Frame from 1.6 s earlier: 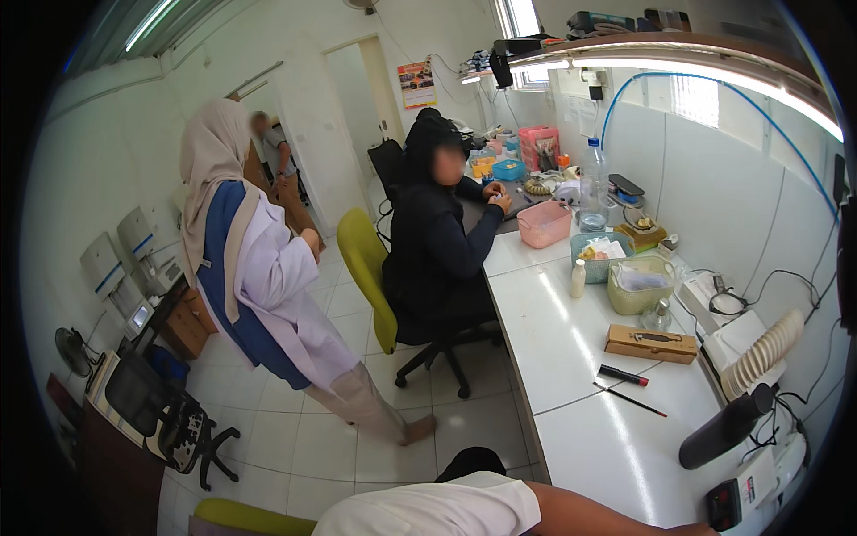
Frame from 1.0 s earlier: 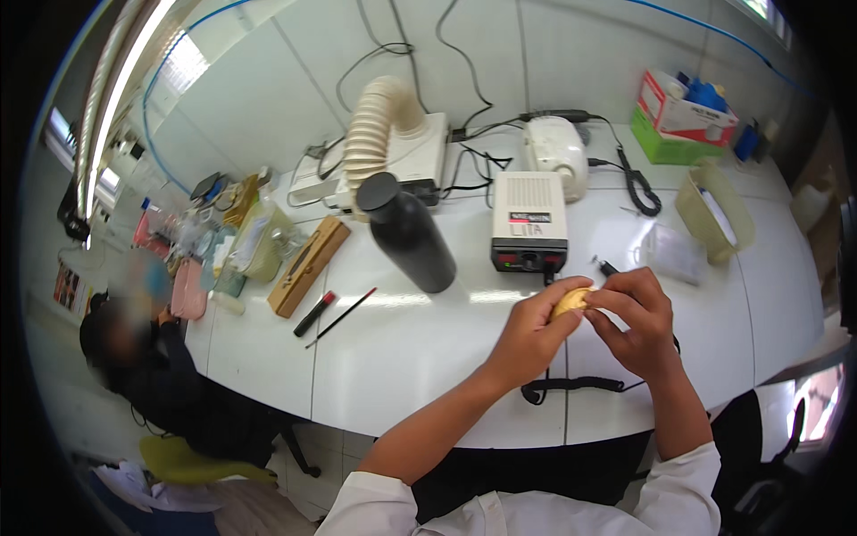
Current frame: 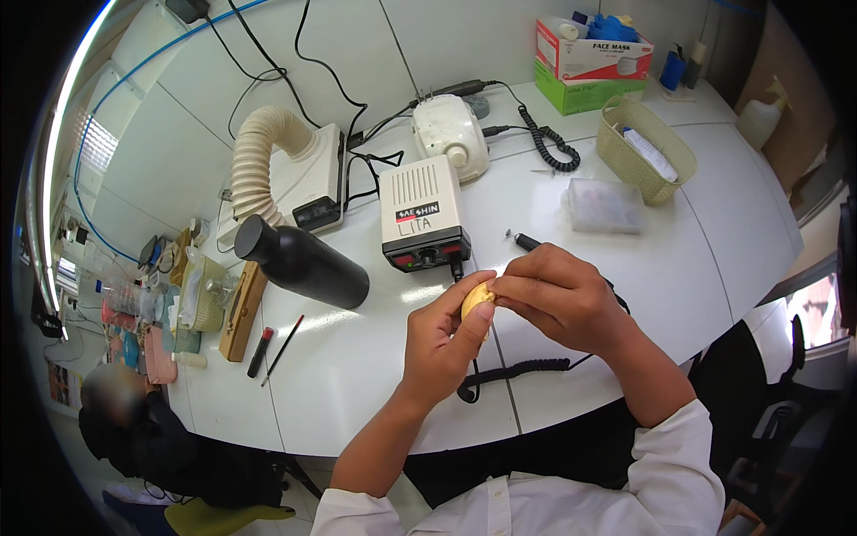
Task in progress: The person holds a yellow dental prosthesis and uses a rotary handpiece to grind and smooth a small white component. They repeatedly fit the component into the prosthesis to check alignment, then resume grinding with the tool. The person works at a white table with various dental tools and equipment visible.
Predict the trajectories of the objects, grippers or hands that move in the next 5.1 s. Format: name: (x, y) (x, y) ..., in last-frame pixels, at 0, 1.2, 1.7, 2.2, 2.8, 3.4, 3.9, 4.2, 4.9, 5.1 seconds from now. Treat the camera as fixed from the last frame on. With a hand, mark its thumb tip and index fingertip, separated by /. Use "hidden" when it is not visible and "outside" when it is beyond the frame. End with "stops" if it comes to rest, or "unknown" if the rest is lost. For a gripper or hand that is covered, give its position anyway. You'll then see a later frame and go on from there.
yellow dental model: (477, 301) (487, 297) (490, 303) (483, 295) (481, 294) (482, 285) (475, 297) (481, 297) (466, 299) (466, 302)
small white dental crown: hidden hidden hidden hidden hidden (495, 285) (490, 294) (496, 292) (509, 285) (515, 295)
left hand: (488, 305)/(492, 276) (510, 317)/(495, 258) (515, 328)/(494, 268) (500, 305)/(492, 269) (497, 301)/(493, 272) (507, 313)/(463, 245) (502, 309)/(487, 262) (499, 312)/(503, 272) (495, 311)/(475, 269) (496, 318)/(475, 266)
right hand: (503, 306)/(499, 284) (516, 294)/(513, 279) (526, 304)/(516, 290) (514, 295)/(508, 278) (509, 292)/(505, 275) (511, 283)/(507, 250) (496, 302)/(490, 291) (497, 305)/(494, 293) (510, 293)/(504, 283) (516, 303)/(511, 290)

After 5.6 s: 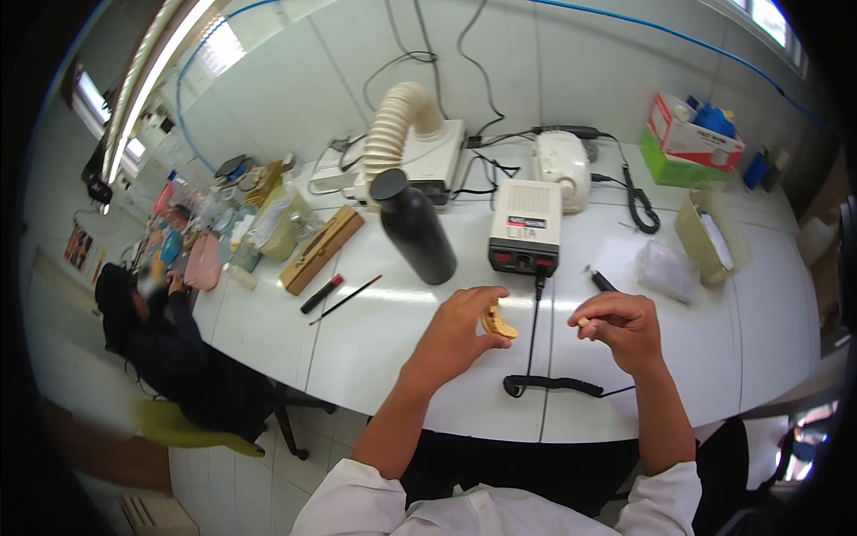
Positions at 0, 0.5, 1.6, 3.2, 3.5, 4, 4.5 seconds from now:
yellow dental model: (497, 322) (476, 329) (477, 301) stops
small white dental crown: (583, 323) hidden hidden (554, 341) stops
black rotary handpiece: (605, 284) (605, 284) (613, 293) (593, 337) (589, 342) stops
left hand: (510, 346)/(508, 296) (500, 327)/(484, 295) (529, 288)/(540, 288) (546, 345)/(547, 334) stops
right hand: (580, 331)/(578, 321) (561, 327)/(558, 317) (606, 309)/(622, 287) (558, 344)/(604, 339) stops

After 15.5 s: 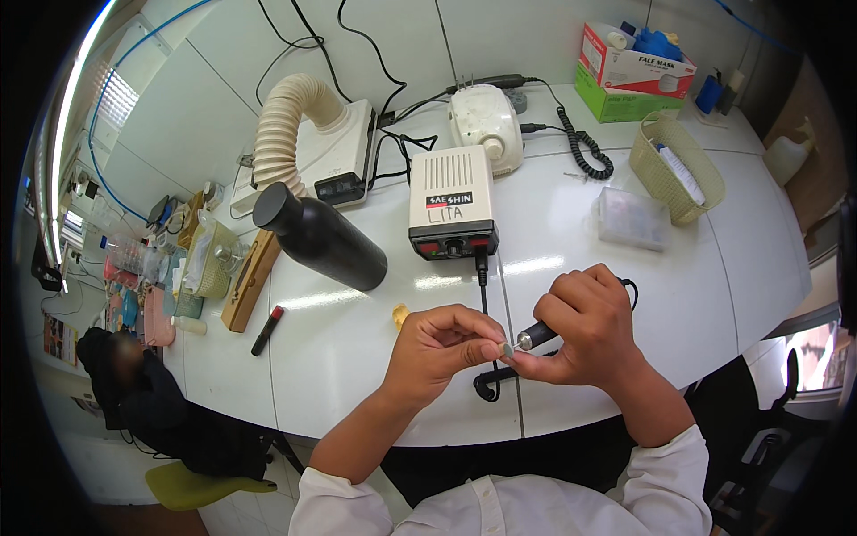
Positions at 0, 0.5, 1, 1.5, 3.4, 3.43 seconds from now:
black rotary handpiece: (542, 334) (542, 331) (541, 337) (588, 249) hidden hidden
left hand: (495, 349)/(493, 340) (495, 351)/(494, 340) (498, 352)/(497, 341) (488, 301)/(490, 291) outside/(465, 535) outside
right hand: (510, 350)/(555, 325) (511, 351)/(556, 326) (512, 350)/(557, 328) (590, 261)/(586, 236) (341, 429)/(327, 400) (341, 428)/(329, 397)

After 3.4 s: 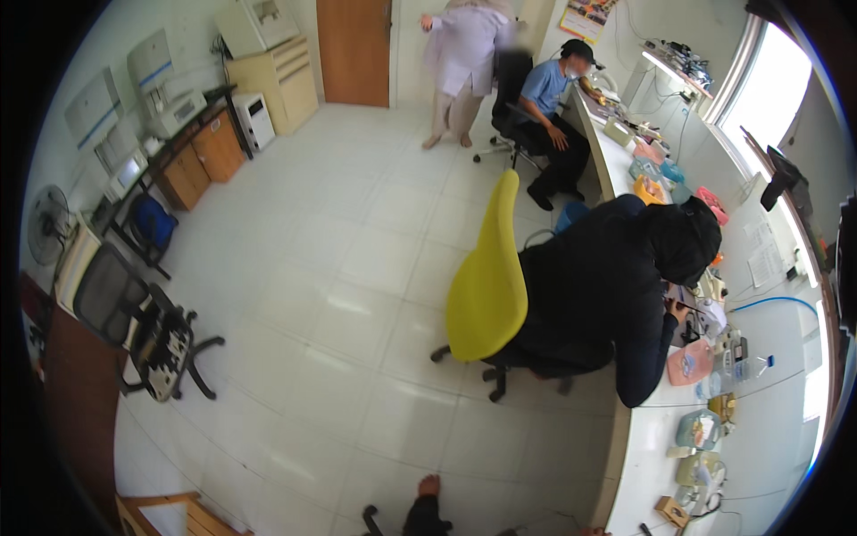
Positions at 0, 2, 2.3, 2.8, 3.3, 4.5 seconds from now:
left hand: outside (428, 402)/(426, 401) (469, 434)/(470, 433) (509, 440)/(508, 440) unknown
right hand: outside/(585, 531) (454, 521)/(452, 519) (429, 532)/(428, 530) outside outside outside

